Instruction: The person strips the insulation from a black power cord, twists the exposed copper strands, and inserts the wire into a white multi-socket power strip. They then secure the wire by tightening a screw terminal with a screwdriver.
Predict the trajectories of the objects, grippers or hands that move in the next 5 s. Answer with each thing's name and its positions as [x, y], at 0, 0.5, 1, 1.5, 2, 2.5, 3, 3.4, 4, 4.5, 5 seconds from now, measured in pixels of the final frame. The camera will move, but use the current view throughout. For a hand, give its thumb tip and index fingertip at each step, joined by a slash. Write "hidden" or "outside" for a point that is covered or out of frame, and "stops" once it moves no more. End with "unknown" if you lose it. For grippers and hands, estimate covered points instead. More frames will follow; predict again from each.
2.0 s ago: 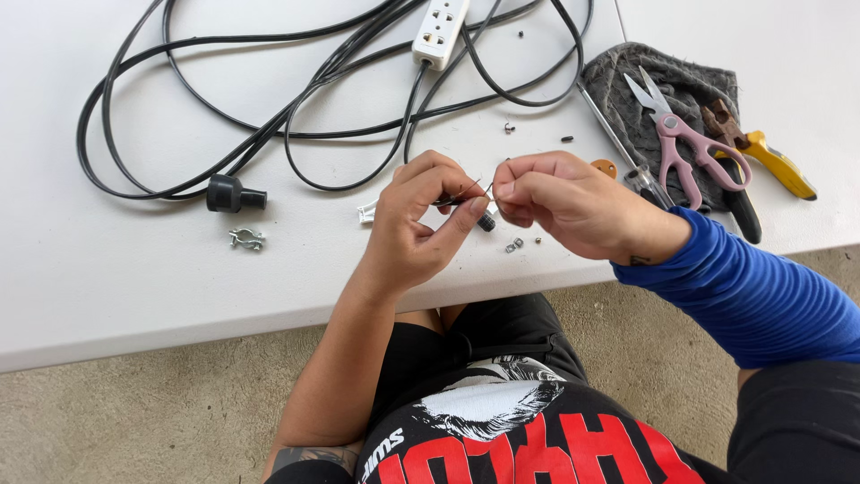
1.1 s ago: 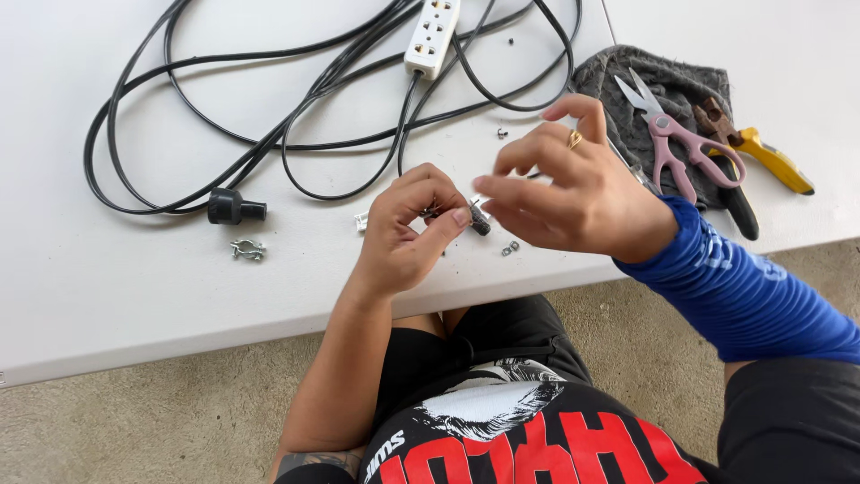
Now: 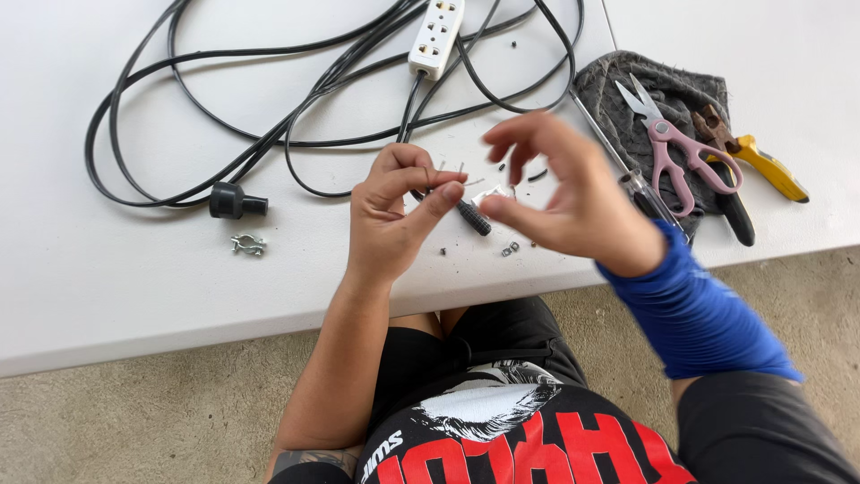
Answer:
black power cord with stripped ends: [419, 192] [429, 165] [430, 163] [408, 188] [417, 181] [416, 183] [417, 171] [415, 168] [416, 167] [418, 167] [415, 178]
white plug half with metal prongs: [368, 218] [368, 218] [364, 226] [373, 155] [385, 160] [393, 151] [395, 150] [394, 149] [392, 151] [397, 153] [394, 162]
left hand: [461, 194]/[459, 178] [368, 210]/[352, 187] [374, 238]/[359, 214] [379, 161]/[377, 126] [389, 180]/[391, 129] [385, 167]/[395, 146] [405, 178]/[398, 148] [404, 173]/[398, 144] [402, 170]/[398, 153] [400, 175]/[401, 152] [405, 180]/[398, 165]
right hand: [481, 206]/[485, 145] [433, 171]/[432, 173] [438, 169]/[430, 162] [413, 200]/[413, 192] [421, 195]/[419, 183] [422, 191]/[422, 188] [426, 184]/[424, 185] [425, 183]/[422, 183] [424, 183]/[421, 184] [425, 179]/[428, 188] [416, 190]/[423, 195]

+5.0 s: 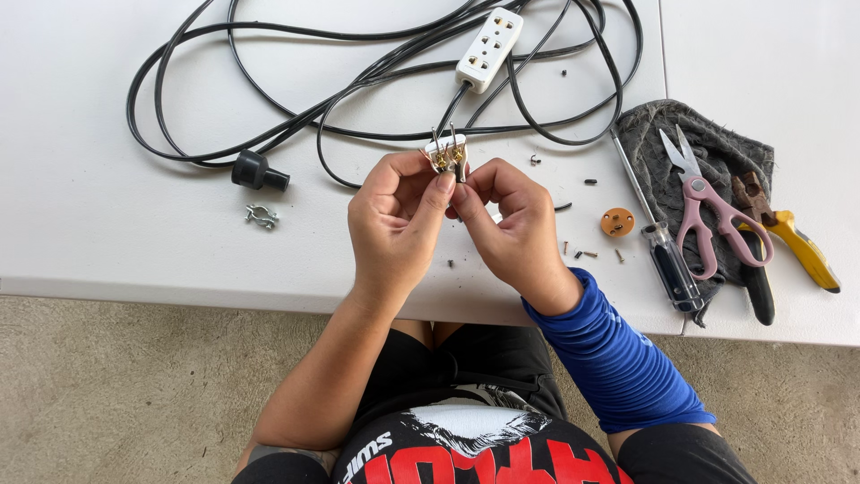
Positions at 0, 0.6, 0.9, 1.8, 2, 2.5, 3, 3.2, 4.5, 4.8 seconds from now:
black power cord with stripped ends: [457, 177] [448, 211] [448, 216] [470, 211] [482, 231] stops
white plug half with metal prongs: [446, 155] [443, 160] [447, 163] [490, 200] [501, 220] [499, 223] [501, 228] stops
left hand: [447, 177]/[443, 161] [451, 180]/[441, 162] [452, 181]/[444, 163] [485, 222]/[491, 199] [492, 242]/[501, 225] [490, 240]/[498, 229] [490, 243]/[498, 231] [489, 241]/[497, 227] [496, 246]/[503, 231] [492, 245]/[503, 232]
right hand: [455, 190]/[459, 196] [452, 198]/[450, 204] [453, 197]/[449, 208] [542, 200]/[535, 180] [541, 233]/[519, 223] [514, 238]/[498, 220] [513, 238]/[513, 226] [520, 231]/[522, 220] [527, 250]/[507, 233] [533, 244]/[505, 234]

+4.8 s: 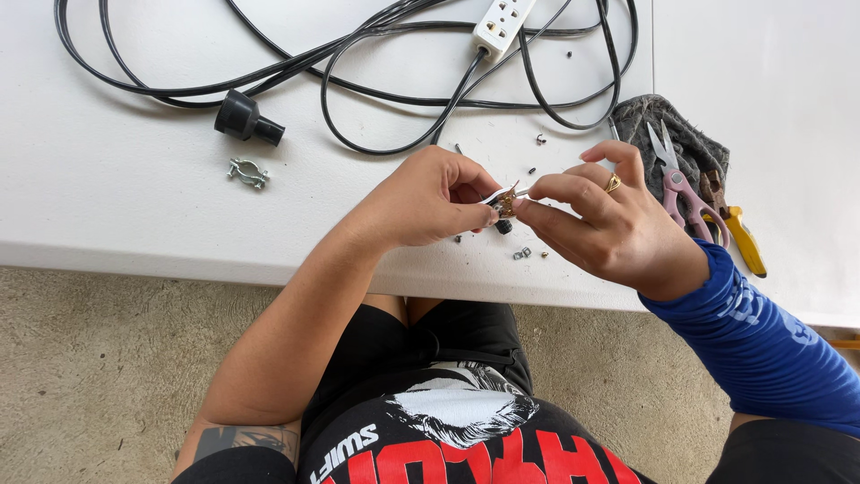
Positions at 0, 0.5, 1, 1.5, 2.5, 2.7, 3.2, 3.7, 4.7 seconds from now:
white plug half with metal prongs: [505, 203] [506, 203] [508, 201] [512, 206] [517, 201] [515, 198] [514, 199] [520, 186] [530, 179]
left hand: [493, 218]/[504, 206] [492, 218]/[500, 204] [493, 217]/[504, 203] [496, 221]/[509, 206] [507, 219]/[517, 207] [506, 216]/[514, 204] [508, 218]/[514, 205] [512, 204]/[518, 189] [519, 194]/[526, 172]
right hand: [536, 221]/[516, 209] [529, 222]/[525, 201] [528, 231]/[524, 206] [536, 229]/[538, 202] [540, 223]/[533, 204] [535, 216]/[536, 198] [549, 211]/[529, 195] [540, 194]/[548, 183] [541, 185]/[555, 186]

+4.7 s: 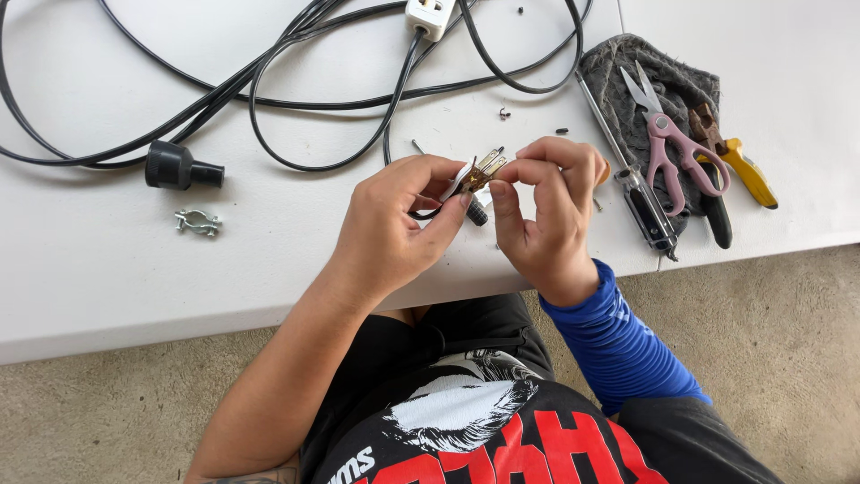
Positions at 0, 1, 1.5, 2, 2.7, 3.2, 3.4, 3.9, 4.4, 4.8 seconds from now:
black power cord with stripped ends: [427, 214] [432, 213] [429, 215] [433, 214] [430, 209] [428, 207] [426, 207] [433, 206] [452, 207] [440, 203]
right hand: [491, 178]/[506, 177] [495, 170]/[491, 180] [496, 193]/[501, 179] [500, 201]/[495, 189] [497, 194]/[486, 181] [503, 200]/[484, 183] [489, 193]/[487, 179] [495, 186]/[501, 180] [502, 186]/[494, 202] [507, 204]/[509, 188]

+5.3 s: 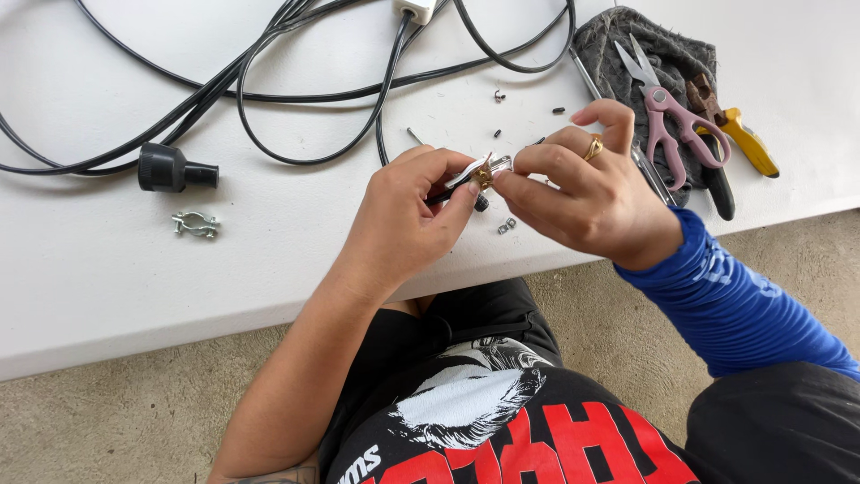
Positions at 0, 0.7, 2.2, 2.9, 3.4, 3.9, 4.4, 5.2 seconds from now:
black power cord with stripped ends: [438, 198] [438, 199] [439, 205] [433, 200] [433, 202] [442, 202] [465, 199] [436, 197]
right hand: [504, 191]/[499, 182] [498, 185]/[506, 177] [496, 178]/[531, 163] [510, 198]/[496, 190] [518, 191]/[488, 185] [500, 182]/[507, 180] [509, 173]/[506, 181] [500, 198]/[498, 184]

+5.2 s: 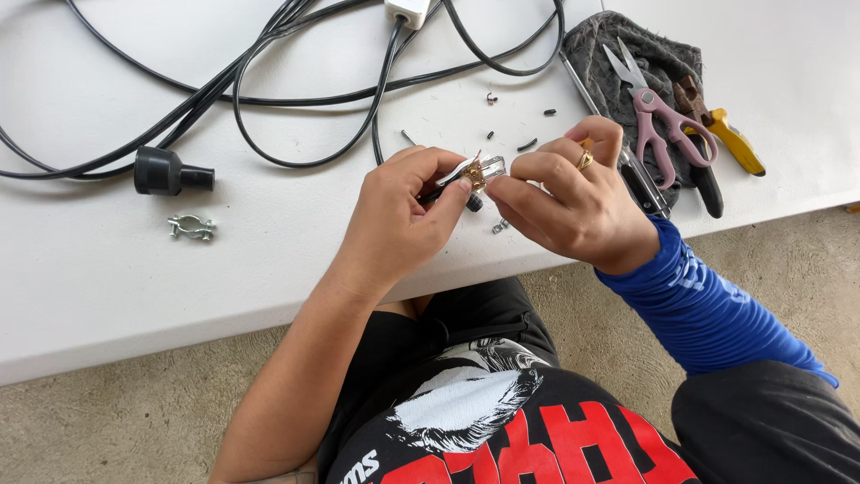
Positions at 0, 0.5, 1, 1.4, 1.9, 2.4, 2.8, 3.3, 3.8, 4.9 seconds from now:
black power cord with stripped ends: [430, 196] [439, 198] [454, 196] [431, 193] [434, 197] [446, 197] [424, 194] [435, 202] [452, 193] [448, 205]
white plug half with metal prongs: [470, 173] [471, 162] [485, 163] [469, 162] [474, 171] [473, 160] [460, 162] [475, 179] [478, 177] [473, 200]
left hand: [467, 185]/[474, 173] [469, 182]/[461, 169] [477, 178]/[473, 163] [466, 178]/[468, 161] [472, 183]/[474, 171] [471, 179]/[461, 169] [459, 177]/[459, 164] [469, 195]/[470, 179] [464, 191]/[473, 178] [460, 207]/[467, 210]
right hand: [494, 196]/[491, 182] [490, 165]/[501, 163] [497, 161]/[496, 180] [510, 171]/[530, 147] [492, 182]/[494, 174] [493, 167]/[499, 164] [499, 161]/[506, 141] [490, 171]/[489, 155] [492, 160]/[489, 147] [509, 204]/[494, 176]

